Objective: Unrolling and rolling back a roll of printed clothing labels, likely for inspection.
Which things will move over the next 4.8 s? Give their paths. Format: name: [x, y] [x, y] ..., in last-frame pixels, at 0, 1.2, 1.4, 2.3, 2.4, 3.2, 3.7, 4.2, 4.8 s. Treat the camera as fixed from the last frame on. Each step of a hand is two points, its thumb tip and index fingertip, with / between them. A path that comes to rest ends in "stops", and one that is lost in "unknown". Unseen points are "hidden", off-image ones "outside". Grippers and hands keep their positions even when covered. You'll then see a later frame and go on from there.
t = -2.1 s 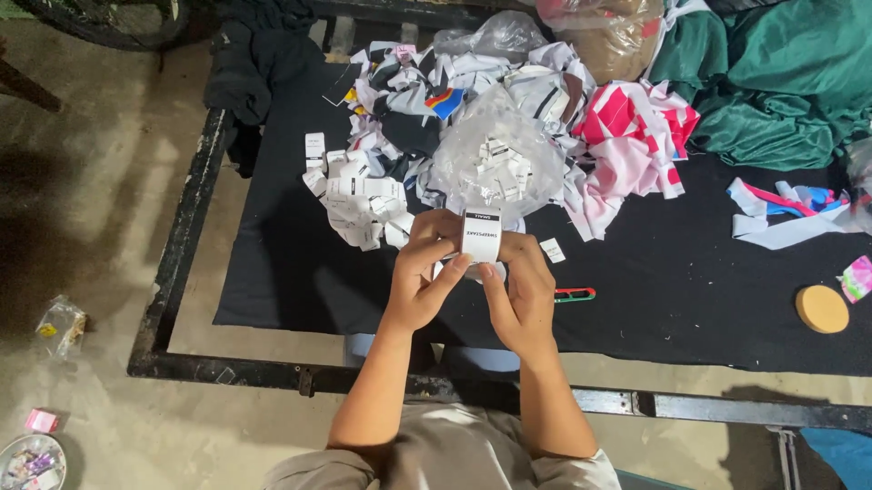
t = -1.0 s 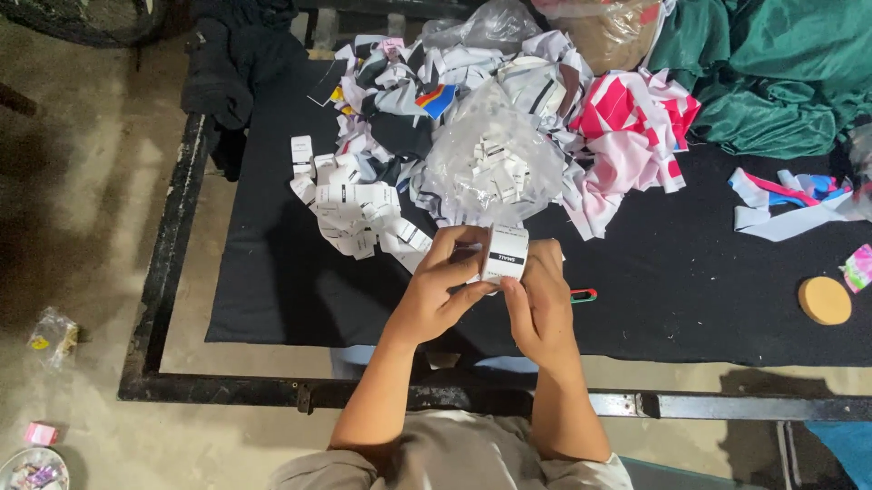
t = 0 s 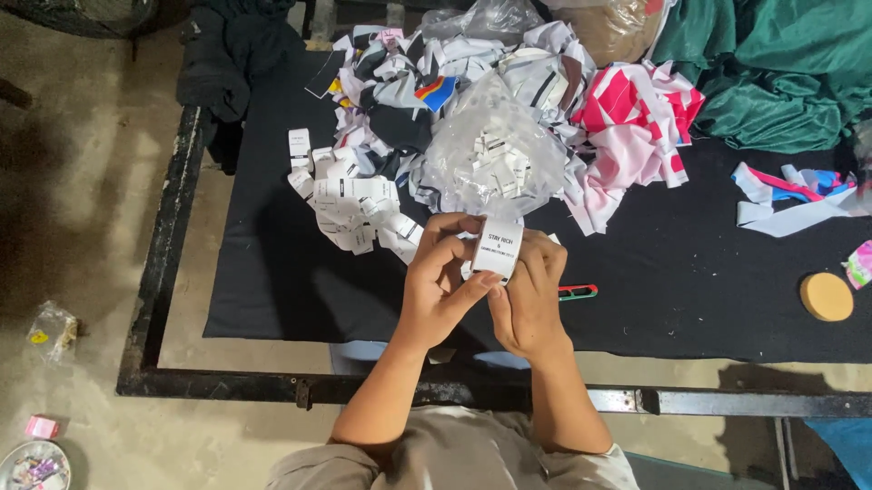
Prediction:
roll of white printed clothing labels: [497, 249] [491, 216] [486, 206] [499, 198] [499, 199] [493, 218] [496, 215] [497, 196] [460, 171]
left hand: [497, 276]/[487, 269] [485, 231]/[485, 218] [484, 223]/[480, 211] [482, 215]/[491, 189] [479, 216]/[491, 190] [489, 235]/[490, 202] [494, 234]/[488, 196] [488, 221]/[479, 178] [468, 195]/[449, 191]
right hand: [491, 285]/[490, 273] [495, 231]/[491, 249] [500, 225]/[488, 246] [492, 219]/[501, 241] [493, 219]/[503, 242] [490, 240]/[493, 258] [488, 242]/[494, 259] [493, 218]/[487, 220] [510, 248]/[467, 247]

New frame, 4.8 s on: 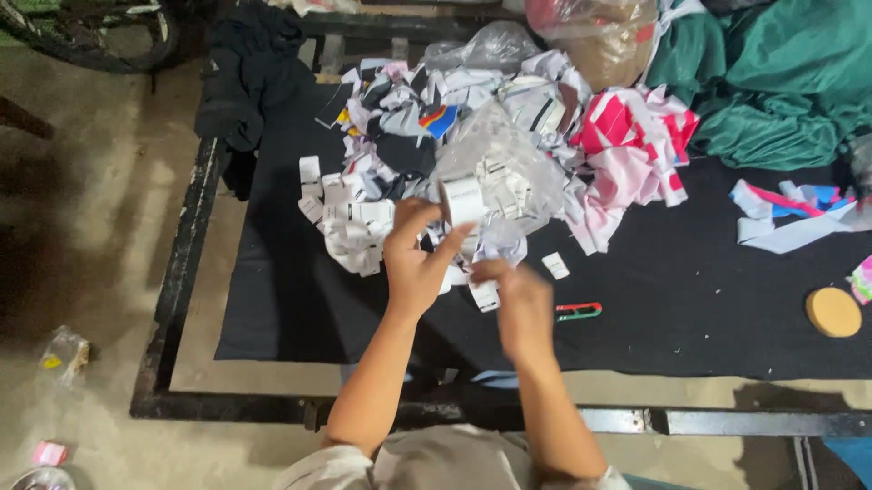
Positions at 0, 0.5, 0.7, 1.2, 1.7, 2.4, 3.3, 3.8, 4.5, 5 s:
roll of white printed clothing labels: [462, 201] [425, 309] [418, 333] [230, 270] [182, 217] [421, 232] [464, 243] [478, 244] stops
left hand: [470, 224]/[452, 221] [410, 328]/[418, 311] [397, 343]/[387, 304] [242, 278]/[233, 257] [189, 251]/[197, 209] [421, 249]/[423, 229] [468, 265]/[464, 244] [471, 261]/[469, 262] stops
right hand: [511, 273]/[470, 273] [606, 150]/[595, 157] [679, 128]/[659, 123] [767, 166]/[793, 155] [839, 205]/[819, 187] [519, 274]/[517, 251] [473, 266]/[481, 241] [489, 262]/[509, 249] [485, 272]/[509, 264] [487, 268]/[511, 261]

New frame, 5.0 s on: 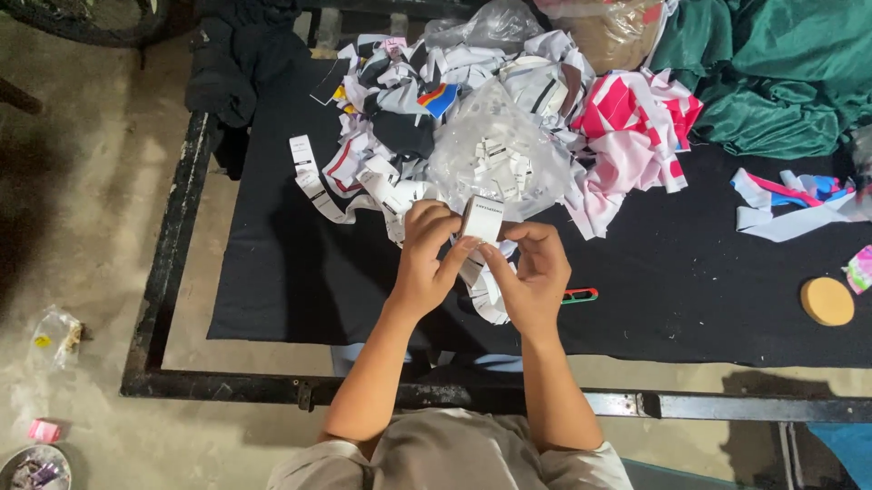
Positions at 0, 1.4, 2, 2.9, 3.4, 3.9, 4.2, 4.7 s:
roll of white printed clothing labels: [481, 220] [483, 226] [484, 227] [489, 222] [486, 221] [761, 153] [813, 167] [855, 181]
left hand: [474, 236]/[468, 237] [487, 243]/[466, 245] [483, 246]/[470, 250] [484, 247]/[471, 246] [486, 243]/[455, 196] [414, 239]/[397, 249] [393, 216]/[377, 200] [414, 214]/[404, 188]
right hand: [486, 245]/[510, 237] [485, 248]/[510, 234] [488, 250]/[504, 232] [494, 242]/[513, 207] [489, 240]/[516, 202] [798, 169]/[783, 139] [850, 196]/[839, 165] outside

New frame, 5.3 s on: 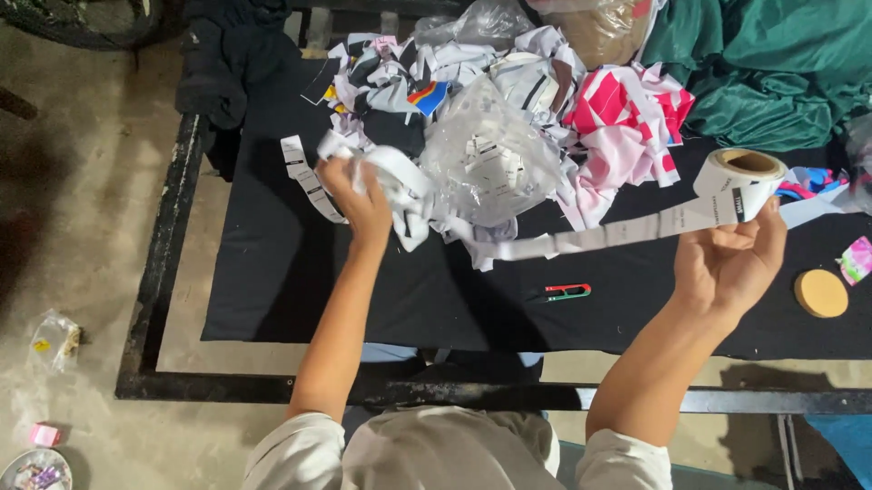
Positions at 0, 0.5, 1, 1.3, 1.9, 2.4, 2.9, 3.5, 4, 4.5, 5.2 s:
roll of white printed clothing labels: [740, 182] [714, 188] [707, 186] [705, 189] [679, 191] [714, 187] [705, 183] [700, 184] [790, 213] outside [716, 213]
left hand: [362, 164]/[349, 161] [413, 229]/[407, 214] [364, 175]/[375, 150] [397, 261]/[381, 191] [353, 149]/[365, 144] [366, 210]/[325, 163] [356, 208]/[359, 208] [407, 257]/[379, 259] [422, 199]/[429, 175] [255, 111]/[244, 90] [384, 232]/[390, 233]
right hand: [768, 203]/[766, 183] [740, 205]/[742, 182] [735, 203]/[732, 189] [733, 204]/[730, 182] [705, 202]/[707, 204] [741, 201]/[738, 183] [731, 199]/[729, 186] [725, 198]/[722, 182] unknown

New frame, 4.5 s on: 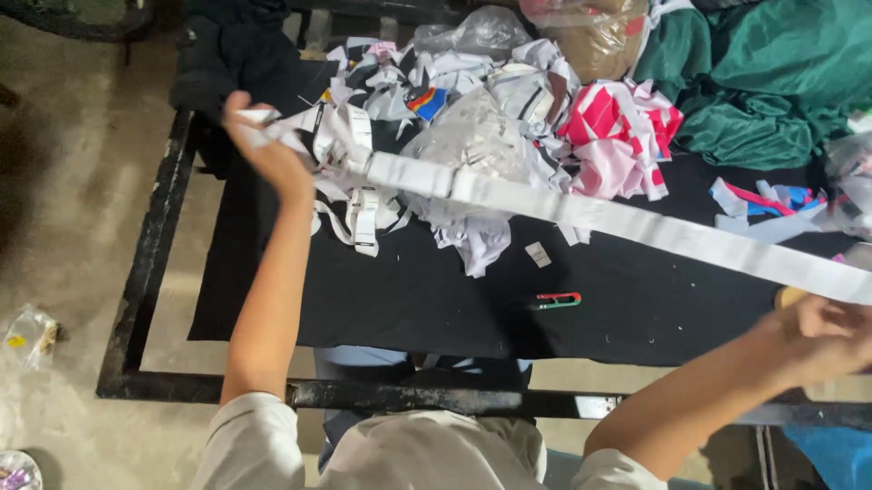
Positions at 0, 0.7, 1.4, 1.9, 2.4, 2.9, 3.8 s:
roll of white printed clothing labels: [861, 269] [710, 237] [703, 204] [698, 184] [499, 223] [478, 224] [484, 224]
left hand: [257, 119]/[246, 98] [381, 243]/[386, 245] [298, 166]/[284, 169] [352, 229]/[350, 178] [493, 242]/[489, 230] [464, 231]/[465, 233] [485, 241]/[480, 237]
right hand: outside/[856, 307] [733, 258]/[724, 267] unknown

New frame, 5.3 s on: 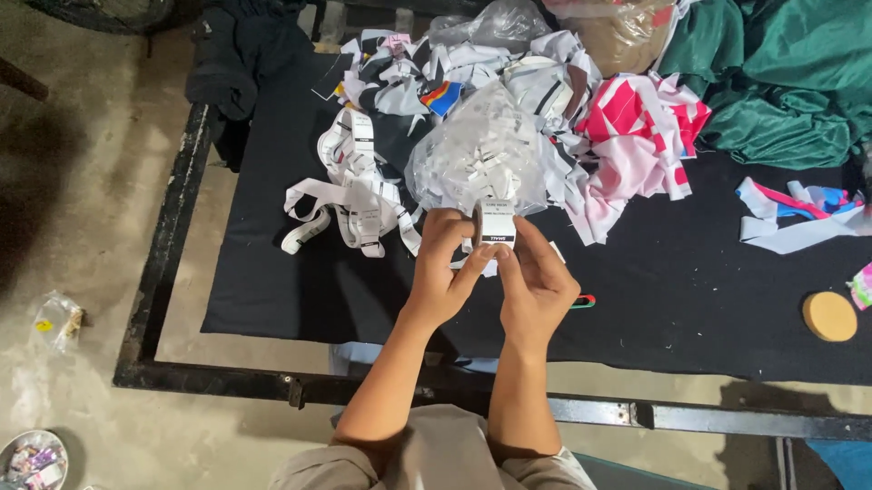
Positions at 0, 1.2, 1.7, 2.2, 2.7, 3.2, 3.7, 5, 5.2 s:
roll of white printed clothing labels: [495, 223] [474, 233] [486, 232] [469, 238] [477, 233] [477, 229] [475, 234] [479, 231] [485, 235]
left hand: [492, 241]/[482, 245] [473, 245]/[465, 249] [484, 253]/[472, 253] [474, 250]/[459, 260] [474, 239]/[464, 243] [476, 237]/[463, 243] [465, 235]/[466, 247] [469, 240]/[472, 244] [478, 246]/[479, 243]
right hand: [500, 248]/[518, 226] [484, 257]/[511, 234] [497, 253]/[516, 236] [472, 265]/[500, 236] [468, 262]/[502, 224] [470, 255]/[501, 219] [474, 253]/[498, 218] [480, 259]/[506, 219] [486, 260]/[517, 220]

